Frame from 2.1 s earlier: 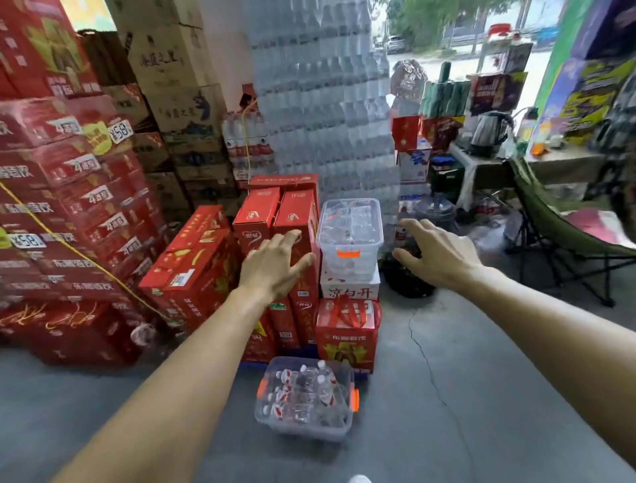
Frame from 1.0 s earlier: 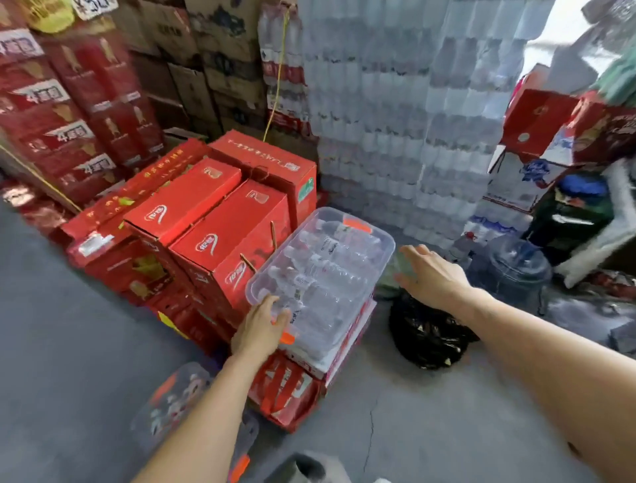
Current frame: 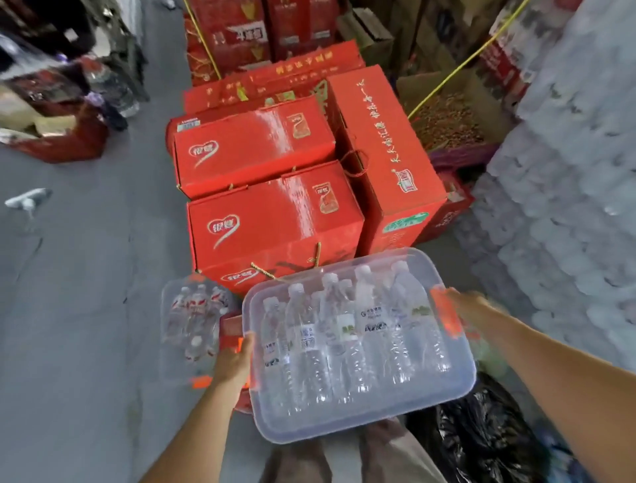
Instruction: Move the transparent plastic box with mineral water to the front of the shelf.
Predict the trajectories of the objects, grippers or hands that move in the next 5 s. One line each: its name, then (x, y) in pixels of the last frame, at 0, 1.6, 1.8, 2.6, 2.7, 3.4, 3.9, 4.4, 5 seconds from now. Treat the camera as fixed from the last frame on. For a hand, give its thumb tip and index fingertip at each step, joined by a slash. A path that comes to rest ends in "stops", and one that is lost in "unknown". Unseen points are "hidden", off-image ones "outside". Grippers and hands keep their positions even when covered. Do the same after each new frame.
clear lidded plastic box of white-label water bottles: (356, 344) hidden outside outside outside outside outside outside outside

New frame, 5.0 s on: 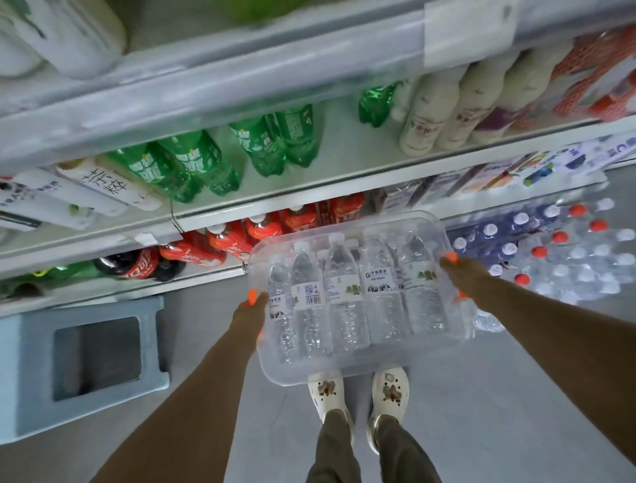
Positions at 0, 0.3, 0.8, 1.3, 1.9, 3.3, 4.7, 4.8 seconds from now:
left hand: (264, 293)/(265, 307) (285, 298)/(267, 295) (580, 221)/(516, 188) unknown
right hand: (441, 259)/(441, 269) (469, 271)/(479, 287) outside unknown

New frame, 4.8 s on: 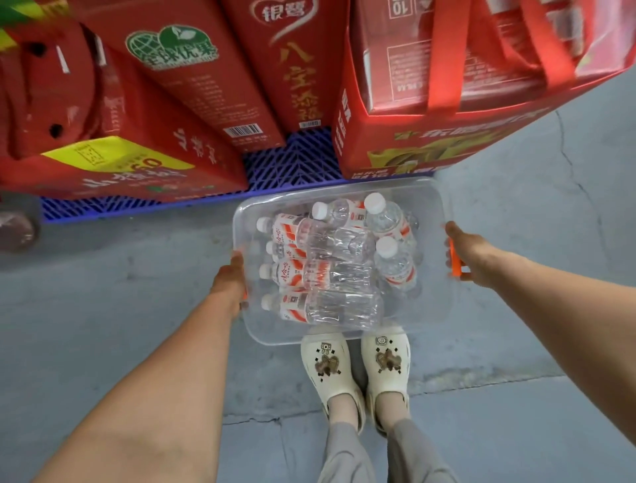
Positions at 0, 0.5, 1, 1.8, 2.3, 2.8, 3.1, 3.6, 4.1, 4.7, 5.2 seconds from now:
clear open plastic box of red-label water bottles: (344, 260) (362, 299) outside hidden hidden hidden hidden hidden hidden hidden outside
left hand: (231, 250)/(251, 273) (199, 267)/(216, 298) unknown
right hand: (446, 222)/(444, 246) (515, 242)/(518, 281) outside unknown

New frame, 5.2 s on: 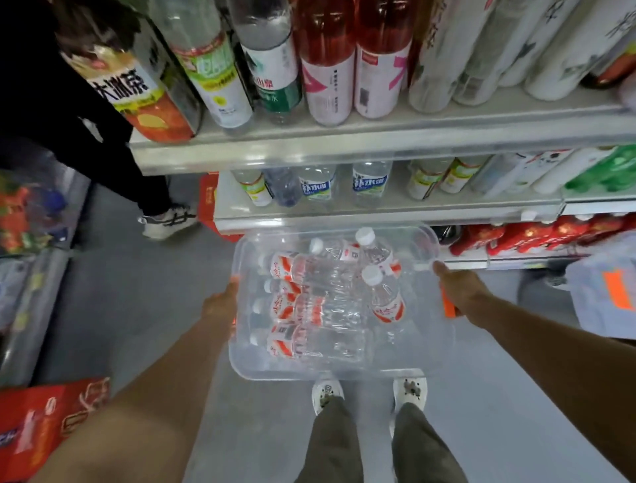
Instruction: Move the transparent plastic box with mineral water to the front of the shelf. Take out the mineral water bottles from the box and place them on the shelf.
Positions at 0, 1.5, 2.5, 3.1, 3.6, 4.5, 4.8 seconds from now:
water bottle with red and white label: (388, 304) (381, 295) (413, 171) outside hidden hidden hidden
water bottle with red and white label: (310, 271) (301, 271) (320, 154) outside hidden hidden hidden
left hand: (238, 274)/(242, 304) (312, 254)/(290, 276) (369, 182)/(347, 147) unknown
right hand: (433, 260)/(441, 280) (368, 312)/(388, 287) (405, 176)/(424, 126) unknown

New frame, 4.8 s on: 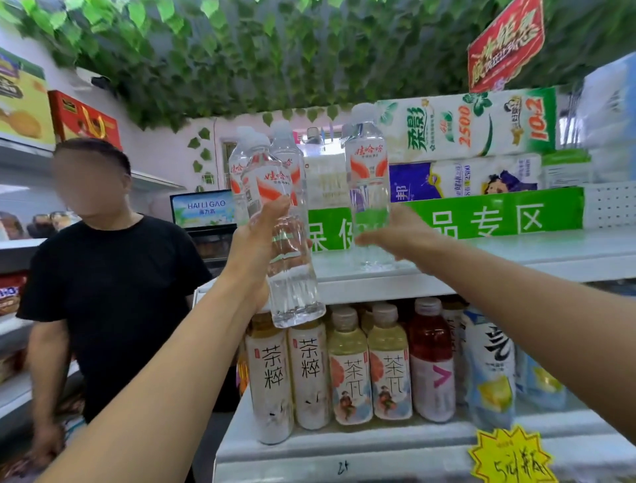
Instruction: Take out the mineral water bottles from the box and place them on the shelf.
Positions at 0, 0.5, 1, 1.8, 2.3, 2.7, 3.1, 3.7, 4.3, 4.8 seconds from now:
water bottle with red and white label: (369, 186) (340, 192) (333, 196) (325, 196) (325, 196) (325, 196) (330, 196) (322, 197) (323, 198) hidden
water bottle with red and white label: (280, 231) (298, 240) (299, 243) (355, 176) (356, 191) (380, 191) (383, 191) (383, 191) (378, 195) (329, 196)
left hand: (293, 197)/(299, 207) (303, 203)/(314, 218) (307, 207)/(316, 220) (308, 191)/(236, 170) (314, 233)/(233, 196) stops
right hand: (350, 239)/(356, 225) (326, 243)/(332, 231) (316, 243)/(328, 235) (327, 203)/(349, 186) (334, 216)/(353, 198) (356, 214)/(391, 196) (326, 234)/(354, 203) (318, 238)/(345, 212) (354, 228)/(386, 208) (317, 231)/(322, 215)

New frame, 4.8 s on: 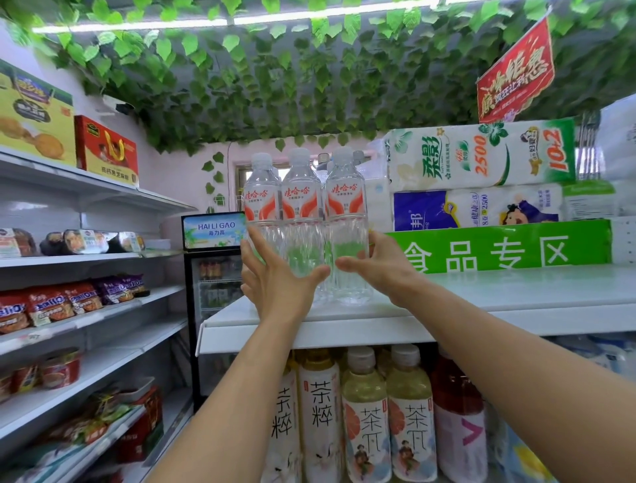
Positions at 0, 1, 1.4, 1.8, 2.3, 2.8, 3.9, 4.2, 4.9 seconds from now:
water bottle with red and white label: hidden hidden hidden outside outside outside outside outside (355, 216)
water bottle with red and white label: hidden hidden hidden outside outside outside outside outside (320, 361)
left hand: (326, 263)/(246, 223) (333, 274)/(274, 226) (358, 451)/(340, 403) outside outside outside outside (390, 392)/(390, 416) (303, 237)/(307, 251)
right hand: (333, 262)/(339, 245) (345, 268)/(362, 233) (429, 434)/(430, 383) outside outside outside outside outside/(521, 462) (327, 203)/(380, 194)

